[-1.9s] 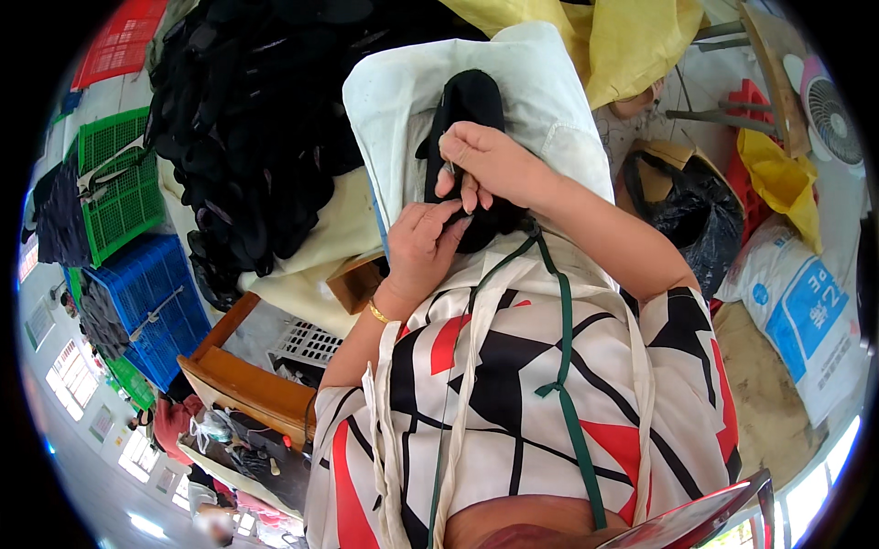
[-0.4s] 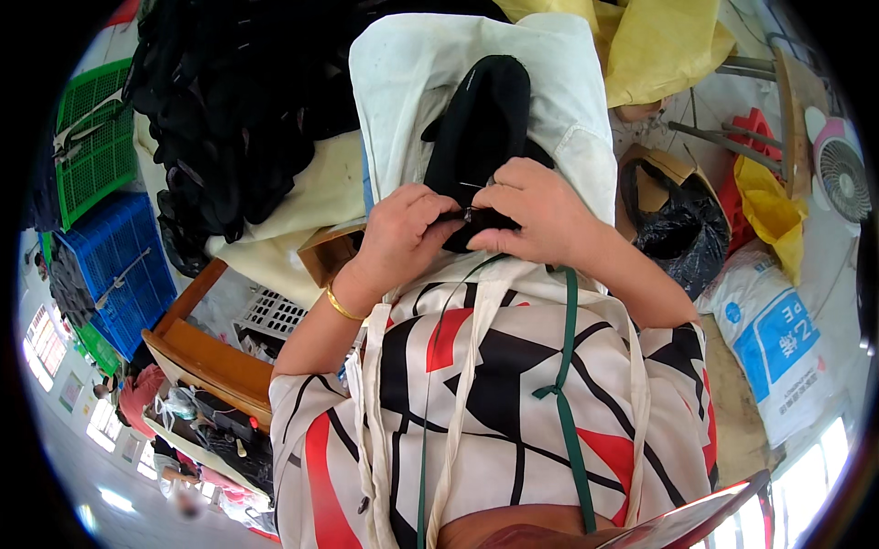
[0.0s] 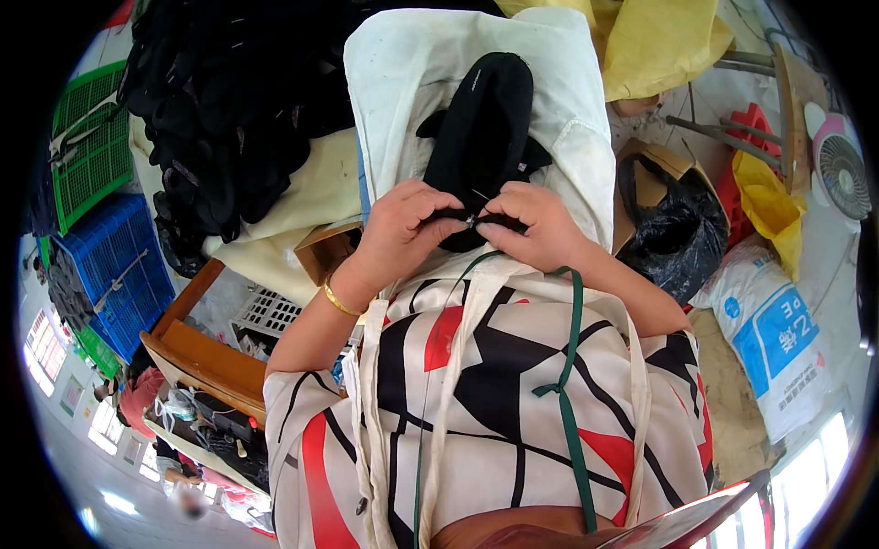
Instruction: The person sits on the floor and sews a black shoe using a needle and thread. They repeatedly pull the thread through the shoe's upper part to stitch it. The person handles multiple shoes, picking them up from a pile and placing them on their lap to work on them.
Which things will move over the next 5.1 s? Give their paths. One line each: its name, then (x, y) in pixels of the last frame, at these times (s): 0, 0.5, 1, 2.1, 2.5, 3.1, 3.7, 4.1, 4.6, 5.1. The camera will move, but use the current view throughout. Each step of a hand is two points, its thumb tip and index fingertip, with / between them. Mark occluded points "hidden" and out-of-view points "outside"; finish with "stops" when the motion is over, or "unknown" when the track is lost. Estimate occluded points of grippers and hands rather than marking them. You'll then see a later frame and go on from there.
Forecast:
black cloth shoe: (479, 148) (481, 148) (478, 146) (416, 187) (430, 174) (429, 165) (437, 164) stops
sewing needle with thread: (481, 194) (503, 176) (526, 122) (617, 153) (527, 115) (422, 90) hidden hidden hidden (508, 101)
left hand: (453, 226)/(456, 210) (454, 218)/(455, 206) (446, 210)/(430, 201) (349, 108)/(377, 82) (385, 121)/(366, 132) (404, 142)/(392, 133) (405, 104)/(398, 112) (405, 99)/(404, 109) (404, 105)/(399, 110) (408, 109)/(394, 102)
right hand: (487, 234)/(488, 219) (510, 211)/(531, 200) (520, 152)/(542, 147) (668, 137)/(658, 145) (536, 110)/(531, 102) (430, 134)/(423, 117) (458, 147)/(483, 141) (501, 69)/(513, 76) (501, 71)/(507, 97) (499, 163)/(500, 158)

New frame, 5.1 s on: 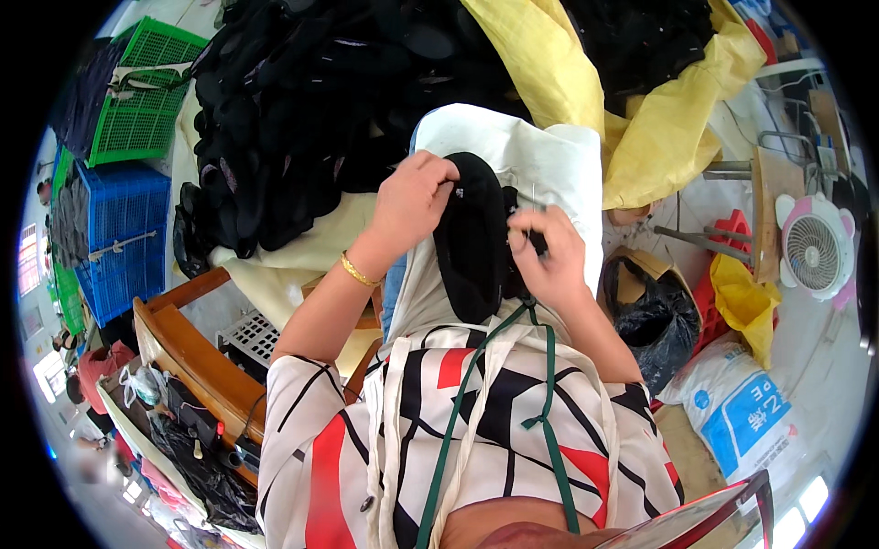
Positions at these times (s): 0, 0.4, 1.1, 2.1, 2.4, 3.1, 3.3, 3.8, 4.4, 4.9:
sewing needle with thread: (534, 194) (540, 330) (466, 203) (463, 204) (461, 198) (456, 182) (487, 156) (610, 166) hidden hidden
left hand: (459, 185)/(449, 177) (484, 196)/(452, 186) (451, 188)/(445, 188) (454, 185)/(449, 193) (455, 184)/(451, 192) (457, 186)/(455, 190) (455, 186)/(453, 191) (454, 185)/(449, 185) (455, 206)/(465, 182) (456, 203)/(463, 177)
right hand: (520, 236)/(521, 232) (554, 376)/(551, 379) (480, 215)/(482, 210) (472, 215)/(479, 209) (471, 212)/(477, 205) (471, 176)/(472, 178) (495, 145)/(488, 153) (601, 165)/(596, 161) (504, 152)/(505, 148) (510, 160)/(506, 181)

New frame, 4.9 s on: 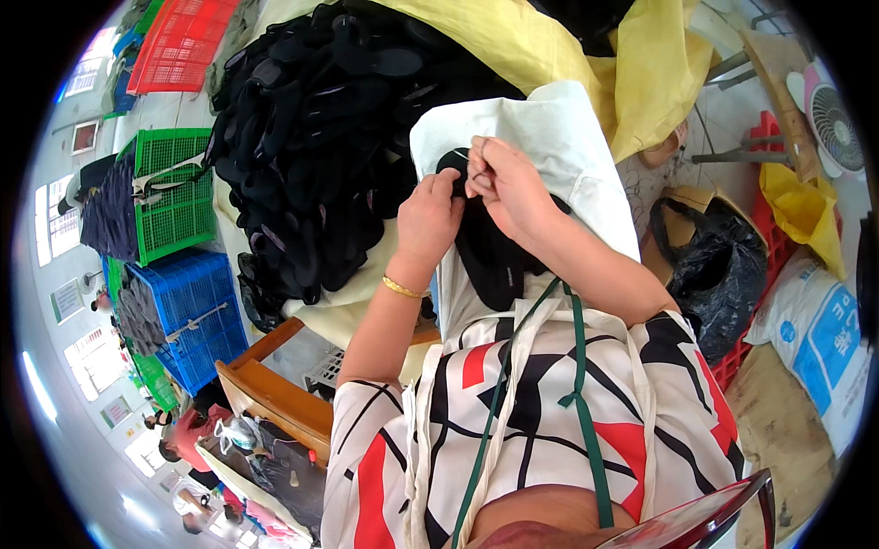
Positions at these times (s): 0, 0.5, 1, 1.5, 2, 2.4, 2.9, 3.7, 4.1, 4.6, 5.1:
black cloth shoe: (483, 233) (478, 246) (500, 277) (503, 272) (495, 275) (491, 272) (500, 271) stops
sewing needle with thread: hidden (497, 215) (561, 245) (570, 259) (527, 249) (495, 243) (532, 274) (618, 354) (584, 316) (549, 279) (521, 252)
left hand: (460, 200)/(456, 175) (483, 204)/(494, 182) (512, 233)/(511, 228) (514, 251)/(504, 249) (507, 242)/(500, 241) (505, 241)/(502, 242) (501, 238)/(494, 243) (520, 235)/(505, 217) (525, 247)/(517, 252) (511, 244)/(508, 245) (513, 246)/(510, 248)
right hand: (480, 144)/(483, 165) (517, 201)/(519, 233) (563, 240)/(562, 235) (575, 269)/(570, 261) (531, 240)/(532, 236) (515, 246)/(515, 241) (588, 229)/(593, 225) (610, 365)/(608, 352) (558, 336)/(560, 334) (535, 246)/(537, 241) (532, 248)/(533, 244)

